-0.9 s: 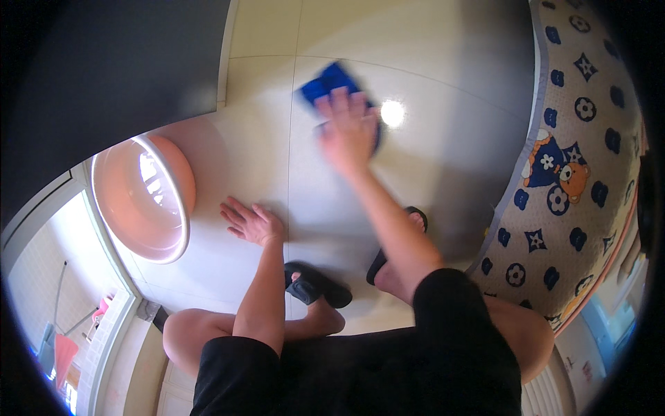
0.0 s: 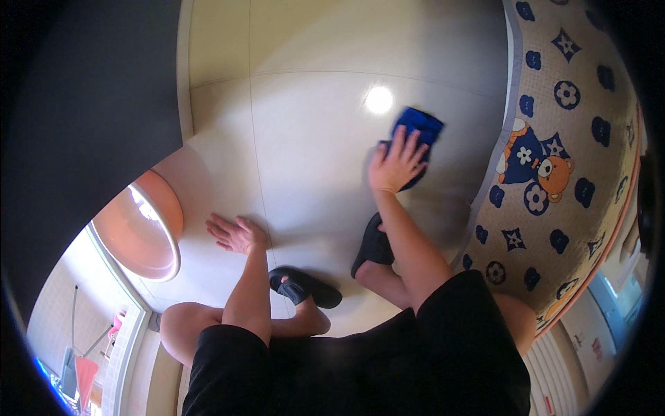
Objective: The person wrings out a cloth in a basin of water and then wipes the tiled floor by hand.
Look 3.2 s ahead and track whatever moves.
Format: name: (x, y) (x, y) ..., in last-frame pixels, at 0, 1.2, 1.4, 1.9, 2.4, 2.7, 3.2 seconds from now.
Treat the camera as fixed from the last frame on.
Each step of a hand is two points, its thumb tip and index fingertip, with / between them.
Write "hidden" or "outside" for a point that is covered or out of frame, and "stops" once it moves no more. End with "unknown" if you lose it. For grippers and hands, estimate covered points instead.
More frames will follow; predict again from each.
blue cleaning cloth: (412, 144) (399, 139) (399, 139) (411, 153) (355, 174) (271, 186) (439, 170)
left hand: (236, 215)/(209, 216) (236, 215)/(208, 218) (237, 214)/(209, 216) (237, 228)/(213, 230) (234, 236)/(215, 244) (233, 236)/(214, 244) (236, 250)/(215, 243)
right hand: (384, 147)/(404, 128) (368, 149)/(386, 123) (369, 145)/(387, 121) (397, 159)/(410, 138) (328, 192)/(339, 170) (265, 215)/(258, 191) (424, 167)/(446, 156)

